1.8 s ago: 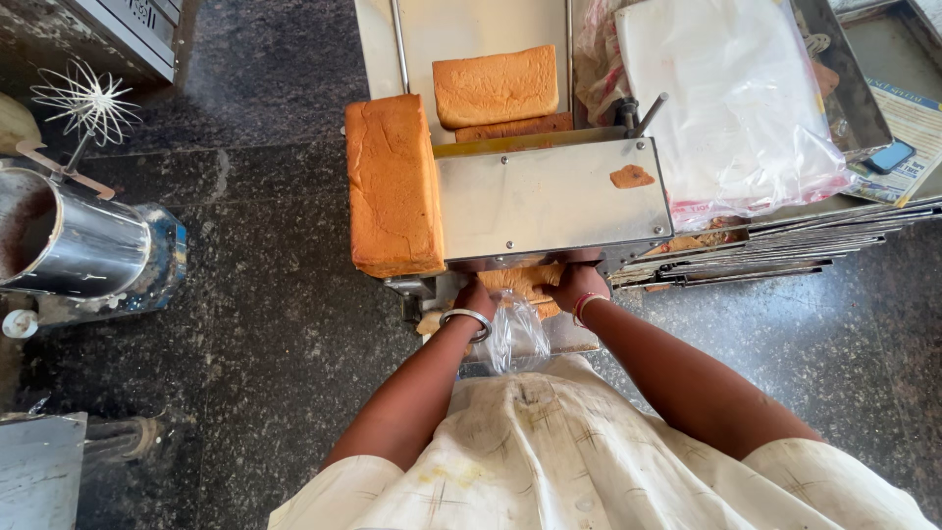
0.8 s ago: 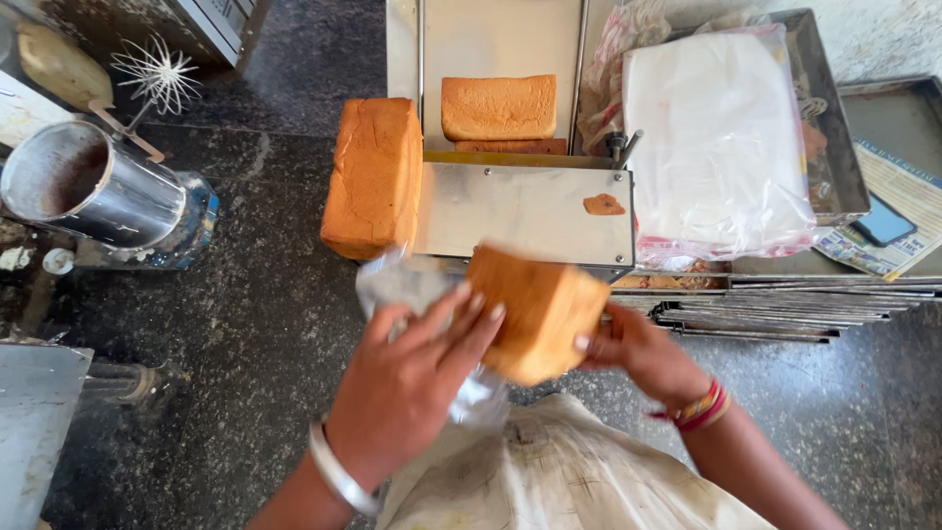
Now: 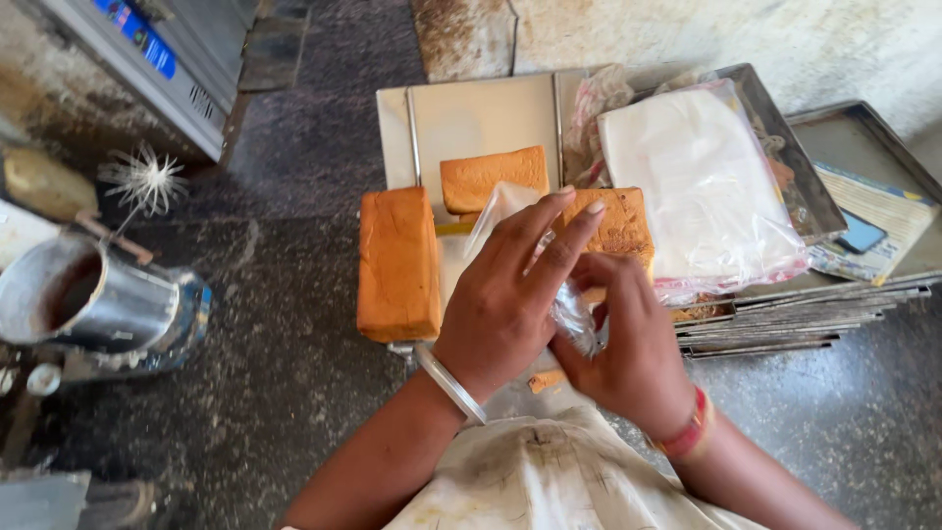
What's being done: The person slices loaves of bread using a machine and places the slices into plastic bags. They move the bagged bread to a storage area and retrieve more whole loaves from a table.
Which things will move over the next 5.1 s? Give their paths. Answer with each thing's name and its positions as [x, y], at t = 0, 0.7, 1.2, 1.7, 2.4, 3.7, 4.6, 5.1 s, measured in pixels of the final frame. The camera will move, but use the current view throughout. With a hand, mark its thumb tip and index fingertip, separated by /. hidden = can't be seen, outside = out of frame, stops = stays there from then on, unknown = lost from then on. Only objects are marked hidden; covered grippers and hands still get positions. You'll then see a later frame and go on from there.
sliced bread loaf: [606, 236] [606, 236] [606, 236] [606, 236] [606, 236] [593, 246] outside outside
clear plastic bag: [537, 265] [655, 64] [601, 108] [676, 150] [610, 214] [590, 246] outside outside
left hand: [560, 272]/[591, 210] [601, 127]/[619, 119] [540, 153]/[533, 152] [575, 273]/[583, 260] [538, 319]/[541, 308] [578, 309]/[561, 236] outside outside
right hand: [580, 318]/[600, 282] [670, 116]/[702, 94] [655, 164]/[669, 142] [676, 276]/[686, 251] [640, 298]/[634, 262] [572, 334]/[571, 280] outside outside

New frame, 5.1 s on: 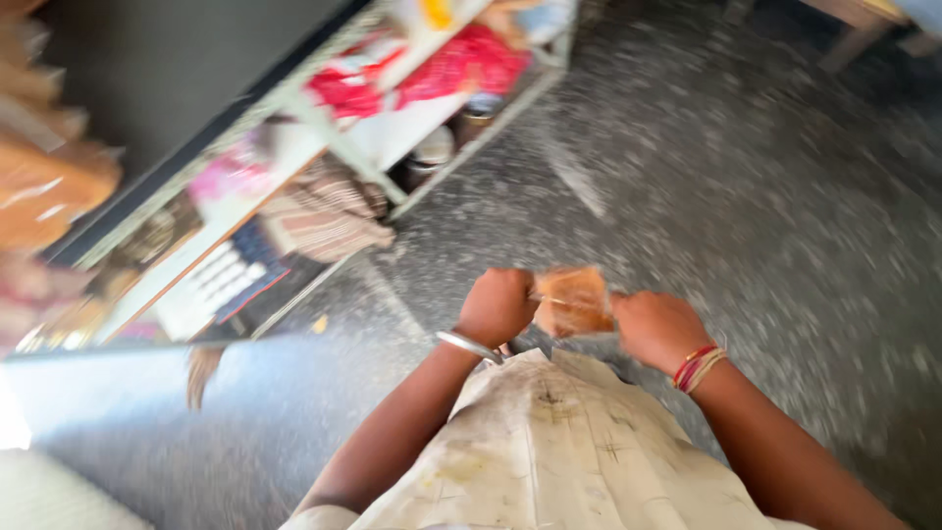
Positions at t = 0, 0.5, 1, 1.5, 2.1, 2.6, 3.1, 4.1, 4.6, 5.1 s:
sliced bread loaf: [573, 300] [195, 338] outside outside hidden hidden hidden hidden hidden hidden
clear plastic bag: [573, 300] [177, 331] outside outside hidden hidden hidden hidden hidden hidden
left hand: [537, 298]/[525, 298] [136, 308]/[117, 286] outside outside outside [332, 78]/[328, 44] outside outside unknown
right hand: [625, 324]/[622, 317] [185, 312]/[184, 313] outside outside [112, 34]/[121, 41] [496, 60]/[492, 57] [699, 118]/[689, 113] outside unknown

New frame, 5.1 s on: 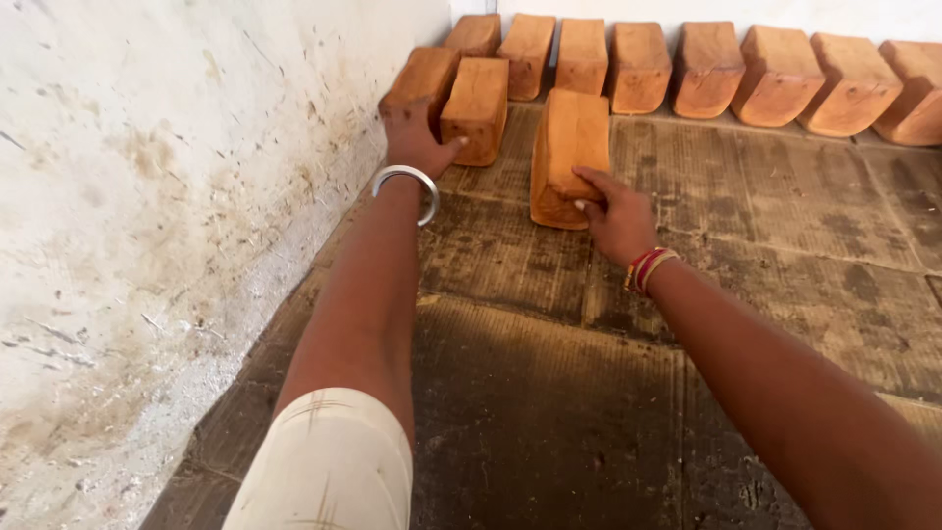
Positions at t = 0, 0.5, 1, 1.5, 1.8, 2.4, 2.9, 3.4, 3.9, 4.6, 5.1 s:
dark brown bread loaf: [418, 85] [418, 85] [252, 55] [224, 119] [182, 311] [202, 475] [264, 511] [387, 518] outside outside outside
golden bread loaf: [475, 109] [486, 169] [327, 394] [327, 394] [327, 394] [327, 394] [327, 394] [455, 445] outside hidden hidden
golden bread loaf with a small hole: [571, 156] [563, 180] [497, 276] [438, 290] [431, 302] [376, 374] [376, 374] [485, 363] outside hidden hidden
golden bread loaf: [711, 194] [711, 194] [711, 194] [711, 194] [711, 194] [619, 175] [617, 213] [560, 342] outside hidden hidden
left hand: [465, 148]/[434, 102] [514, 209]/[470, 151] [324, 83]/[258, 28] [235, 144]/[179, 83] [227, 393]/[131, 324] [262, 467]/[123, 398] [296, 516]/[60, 455] [384, 528]/[277, 467] outside outside unknown
right hand: [584, 205]/[581, 171] [571, 221]/[567, 188] [538, 357]/[513, 304] [471, 367]/[447, 314] [482, 370]/[443, 325] [598, 214]/[627, 176] [637, 240]/[646, 212] [609, 318]/[555, 324] outside unknown

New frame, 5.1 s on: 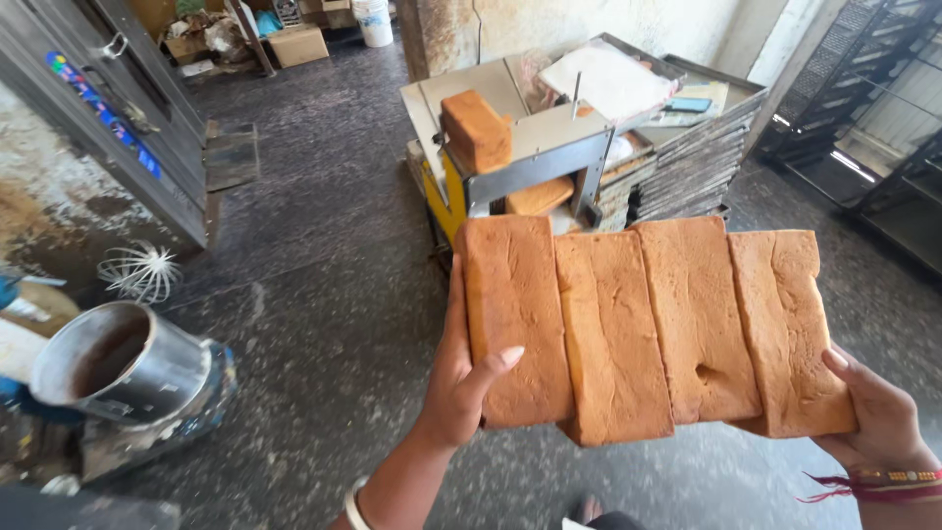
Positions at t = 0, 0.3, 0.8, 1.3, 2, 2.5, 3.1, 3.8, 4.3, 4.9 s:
dark brown bread loaf: [515, 321] [501, 126] [468, 105] [457, 89] stops
golden bread loaf: [614, 336] [568, 103] [517, 68] [517, 77] [529, 67] [514, 94] stops
golden bread loaf with a small hole: [698, 319] [627, 107] [557, 79] [551, 103] [549, 107] [549, 107] [543, 90] [487, 67] [479, 126] [511, 101]
golden bread loaf: [790, 333] [682, 99] [595, 52] [587, 101] [590, 87] [604, 74] [524, 63] stops
left hand: [512, 352]/[460, 256] [510, 103]/[465, 60] [476, 70]/[438, 57] [470, 82]/[428, 67] [562, 131]/[548, 95] [540, 139]/[535, 124] [522, 130]/[514, 94] [539, 166]/[529, 146] [528, 186]/[508, 173] [533, 250]/[507, 260]
right hand: [830, 351]/[779, 332] [716, 123]/[686, 132] [614, 74]/[600, 83] [595, 93]/[584, 94] [596, 112]/[578, 79] [629, 70]/[615, 45] [552, 103]/[529, 75] [513, 50]/[490, 39] [492, 107]/[486, 97] [578, 208]/[583, 186]

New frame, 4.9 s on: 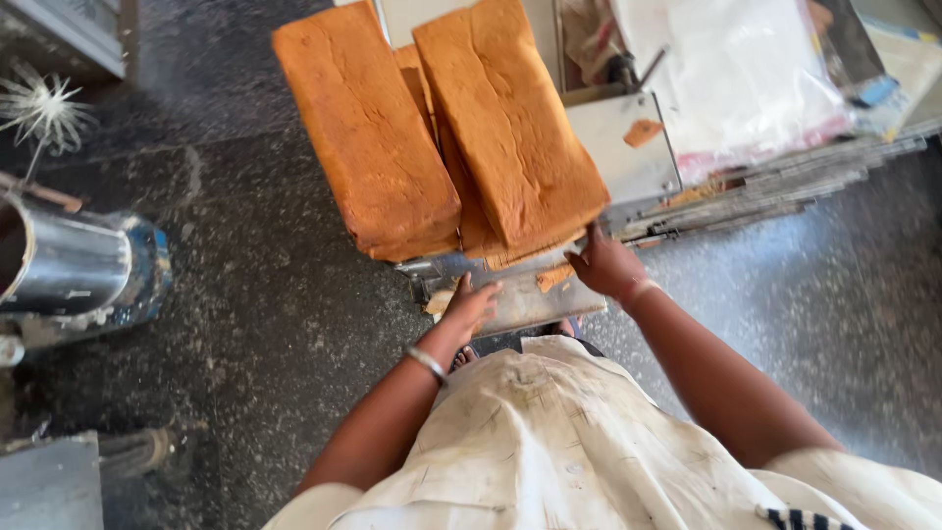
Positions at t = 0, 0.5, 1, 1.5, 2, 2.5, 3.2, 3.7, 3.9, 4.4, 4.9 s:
golden bread loaf: [509, 125] [509, 125] [509, 125] [465, 130] [452, 123] stops
clear plastic bag: hidden hidden hidden hidden hidden hidden [806, 45] [909, 217] [841, 224] [557, 388] [485, 322]
left hand: [498, 288]/[468, 273] [517, 267]/[514, 245] [507, 266]/[486, 255] [489, 285]/[464, 273] [517, 287]/[506, 279] [563, 273]/[552, 267] [822, 159]/[832, 111] [781, 154]/[777, 123] [756, 264]/[736, 268] [487, 420]/[475, 415] [454, 325]/[446, 301]
right hand: [572, 257]/[593, 216] [559, 255]/[592, 216] [549, 266]/[572, 259] [492, 262]/[516, 149] [773, 115]/[759, 89] [789, 137]/[771, 110] [804, 100]/[808, 102] outside [902, 289]/[903, 288] [638, 365]/[639, 351] [542, 283]/[556, 245]

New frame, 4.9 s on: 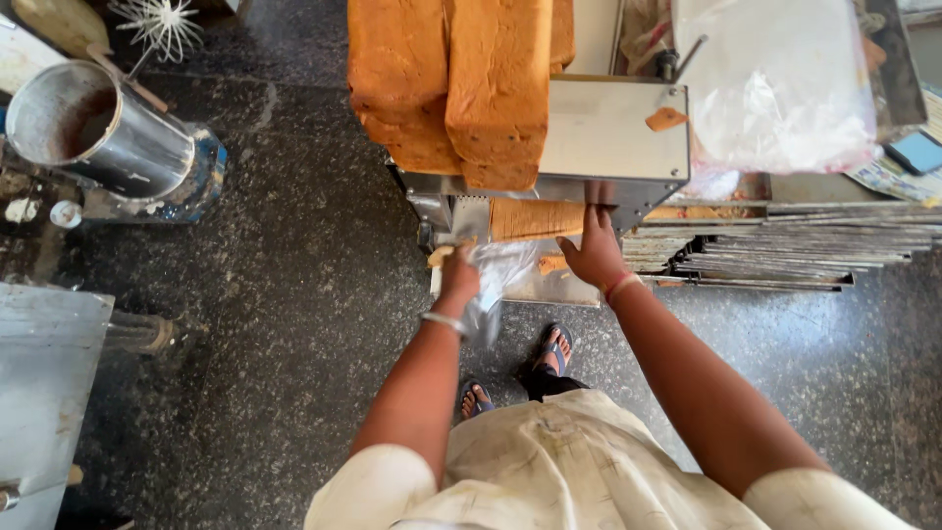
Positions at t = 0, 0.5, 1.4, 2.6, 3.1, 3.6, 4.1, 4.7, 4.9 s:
clear plastic bag: [500, 274] [533, 249] [531, 251] [545, 260] [540, 262] [811, 79] [761, 99] [850, 65] outside
sliced bread loaf: [536, 219] [536, 222] [558, 216] [560, 223] [614, 237] outside [747, 11] outside outside
left hand: [471, 268]/[469, 246] [509, 221]/[502, 199] [519, 207]/[520, 207] [525, 213]/[510, 197] [530, 265]/[538, 250] [805, 14]/outside [742, 38]/outside [859, 10]/outside outside
right hand: [563, 235]/[585, 200] [562, 213]/[570, 206] [576, 211]/[607, 194] [574, 218]/[616, 201] [645, 262]/[671, 244] [793, 39]/[735, 35] [743, 81]/[716, 65] [853, 75]/[888, 22] outside

